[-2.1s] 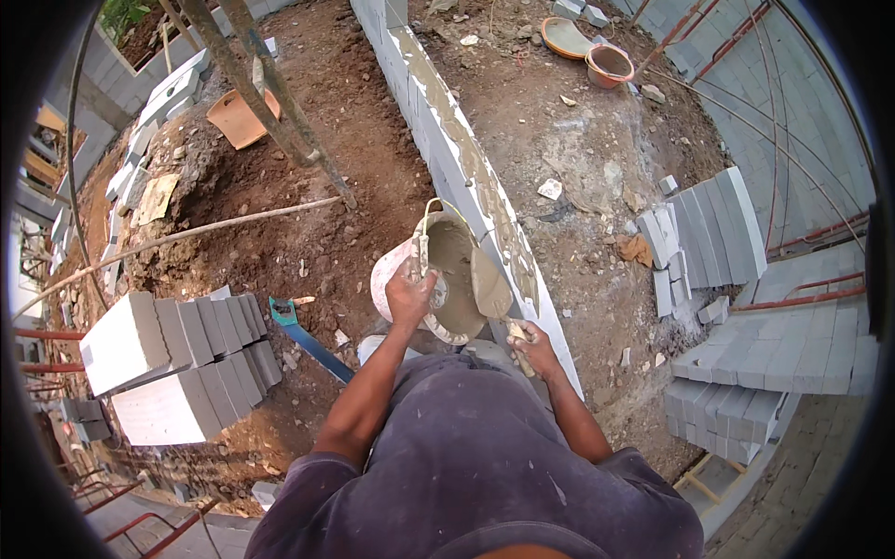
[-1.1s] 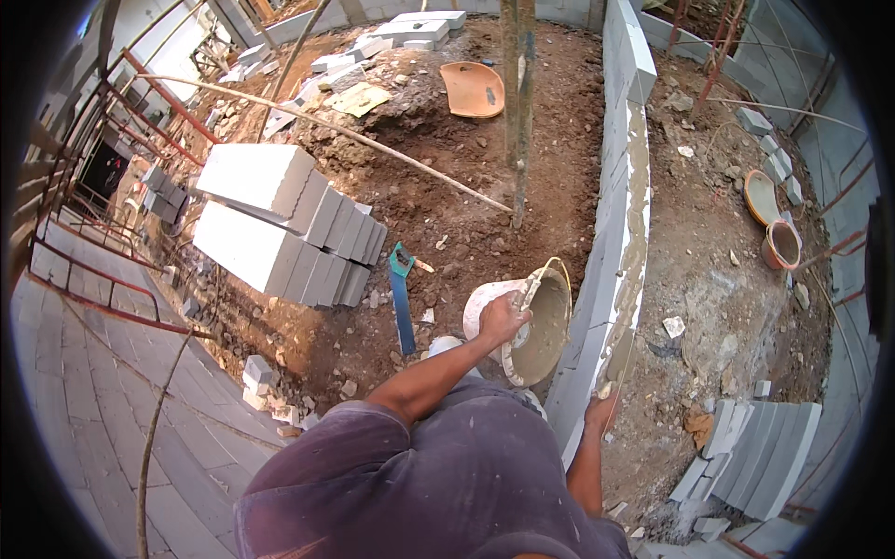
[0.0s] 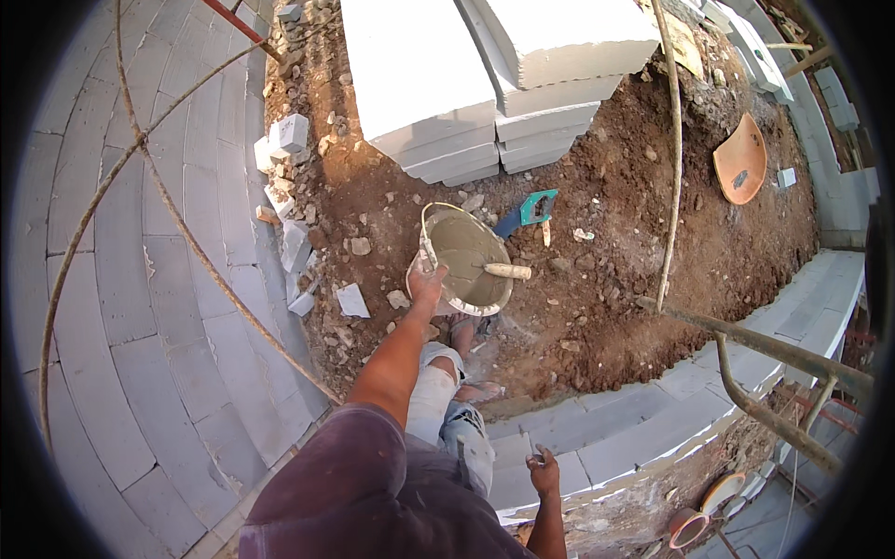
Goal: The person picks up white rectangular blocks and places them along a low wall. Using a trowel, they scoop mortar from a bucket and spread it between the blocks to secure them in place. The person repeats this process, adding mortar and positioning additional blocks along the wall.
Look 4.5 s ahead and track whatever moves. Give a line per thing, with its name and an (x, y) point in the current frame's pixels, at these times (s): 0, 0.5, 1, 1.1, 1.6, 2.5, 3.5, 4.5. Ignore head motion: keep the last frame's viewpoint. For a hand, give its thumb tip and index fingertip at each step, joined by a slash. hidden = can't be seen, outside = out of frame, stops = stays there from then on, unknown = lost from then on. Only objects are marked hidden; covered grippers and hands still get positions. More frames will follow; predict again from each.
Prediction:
pink mortar bucket: (464, 263) (401, 239) (395, 237) (394, 232) (390, 241) stops
white rectangular block: (571, 34) (571, 34) (571, 34) (571, 34) (571, 34) (550, 11) (600, 367) (466, 361)
left hand: (444, 267)/(430, 254) (390, 248)/(376, 239) (403, 247)/(386, 240) (405, 244)/(388, 237) (376, 152)/(373, 142) (493, 69)/(486, 64) (540, 428)/(536, 400) (417, 350)/(442, 361)
right hand: (529, 459)/(539, 445) (548, 425)/(554, 415) (544, 407)/(551, 396) (545, 406)/(554, 393) (675, 169)/(661, 164) (672, 55)/(635, 56) (670, 481)/(651, 452) (504, 357)/(487, 366)

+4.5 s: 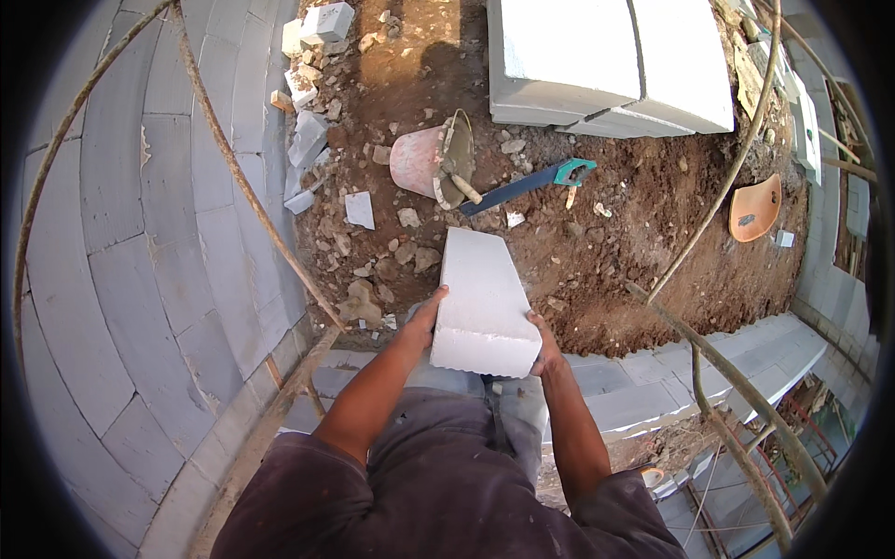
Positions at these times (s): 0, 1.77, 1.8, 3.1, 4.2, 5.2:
trowel with wooden handle: (463, 186) (470, 198) (472, 197) (478, 272) (554, 283) (476, 188)
white rectangular block: (484, 303) (445, 267) (446, 269) (462, 249) (441, 257) (428, 269)
left hand: (445, 285)/(461, 299) (429, 301)/(397, 287) (429, 298)/(398, 283) (363, 213)/(409, 202) (355, 213)/(390, 207) (318, 250)/(359, 238)
right hand: (529, 312)/(505, 314) (488, 208)/(483, 194) (492, 208)/(487, 194) (509, 319)/(499, 292) (577, 315)/(579, 295) (500, 209)/(502, 198)

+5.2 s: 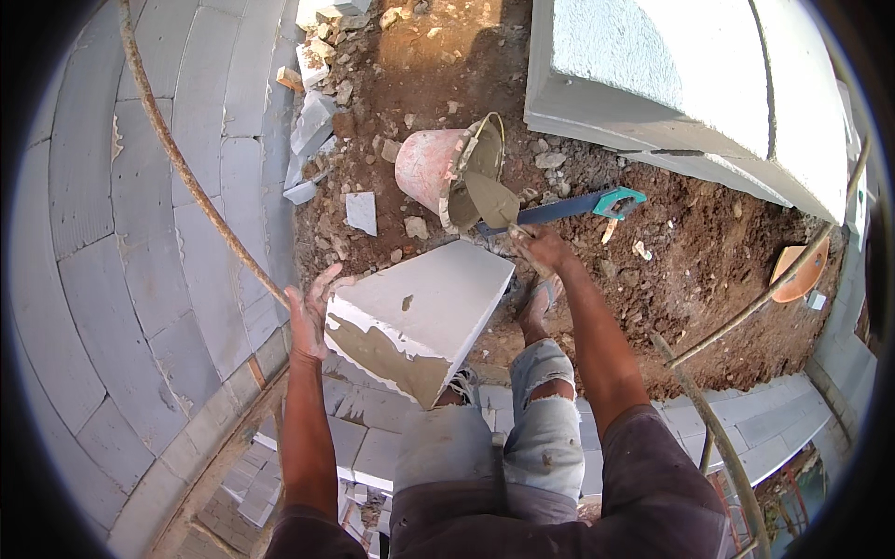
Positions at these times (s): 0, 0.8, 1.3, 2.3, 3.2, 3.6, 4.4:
white rectangular block: (417, 319) (410, 297) (580, 394) outside (661, 548) (676, 501) (696, 485)
left hand: (281, 285)/(338, 267) (329, 249)/(373, 254) (510, 265)/(533, 280) outside (677, 493)/(676, 481) (670, 480)/(666, 458) (690, 468)/(683, 450)
right hand: (523, 242)/(527, 226) (473, 321)/(490, 277) (516, 557)/(627, 545) outside (650, 558)/outside (684, 512)/(689, 519) (708, 493)/(711, 502)

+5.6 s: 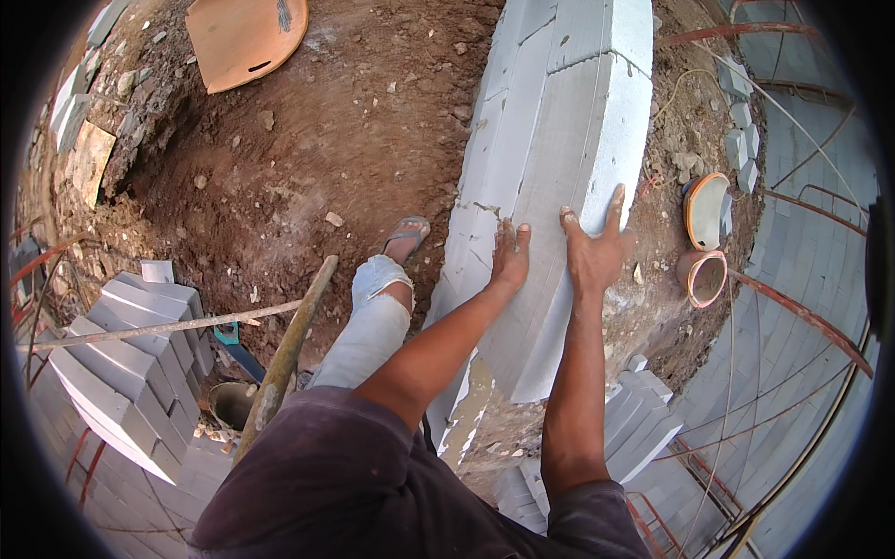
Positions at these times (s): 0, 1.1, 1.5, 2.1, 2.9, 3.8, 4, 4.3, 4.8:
white rectangular block: (576, 217) (562, 238) (562, 266) (565, 273) (579, 255) (573, 256) (590, 292) (577, 265) (582, 256)
left hand: (526, 224)/(504, 220) (480, 284)/(465, 276) (481, 309)/(482, 304) (488, 312)/(478, 303) (475, 305)/(488, 308) (478, 300)/(467, 291) (528, 269)/(488, 231) (565, 272)/(521, 205) (557, 274)/(514, 214)
right hand: (565, 216)/(626, 191) (592, 309)/(621, 298) (565, 342)/(552, 338) (569, 343)/(556, 339) (553, 341)/(546, 335) (558, 339)/(550, 332) (578, 346)/(594, 331) (568, 350)/(617, 325) (530, 403)/(506, 375)

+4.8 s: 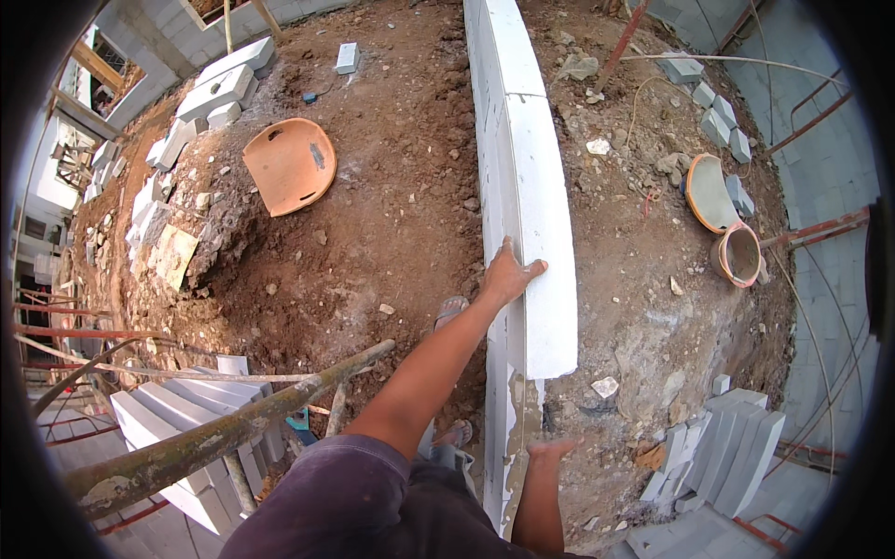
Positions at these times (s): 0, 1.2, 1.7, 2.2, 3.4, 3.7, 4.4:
white rectangular block: (540, 231) (549, 238) (543, 239) (551, 231) (533, 267) stops
left hand: (545, 267)/(500, 238) (548, 295)/(512, 275) (543, 293)/(510, 272) (544, 295)/(514, 270) (414, 508)/(423, 486) (295, 532)/(307, 505) (315, 532)/(315, 528)
right hand: (585, 421)/(557, 405) (524, 324)/(566, 287) (528, 332)/(564, 295) (573, 361)/(558, 334) (445, 515)/(452, 508) outside/(385, 531) (311, 553)/(311, 528)

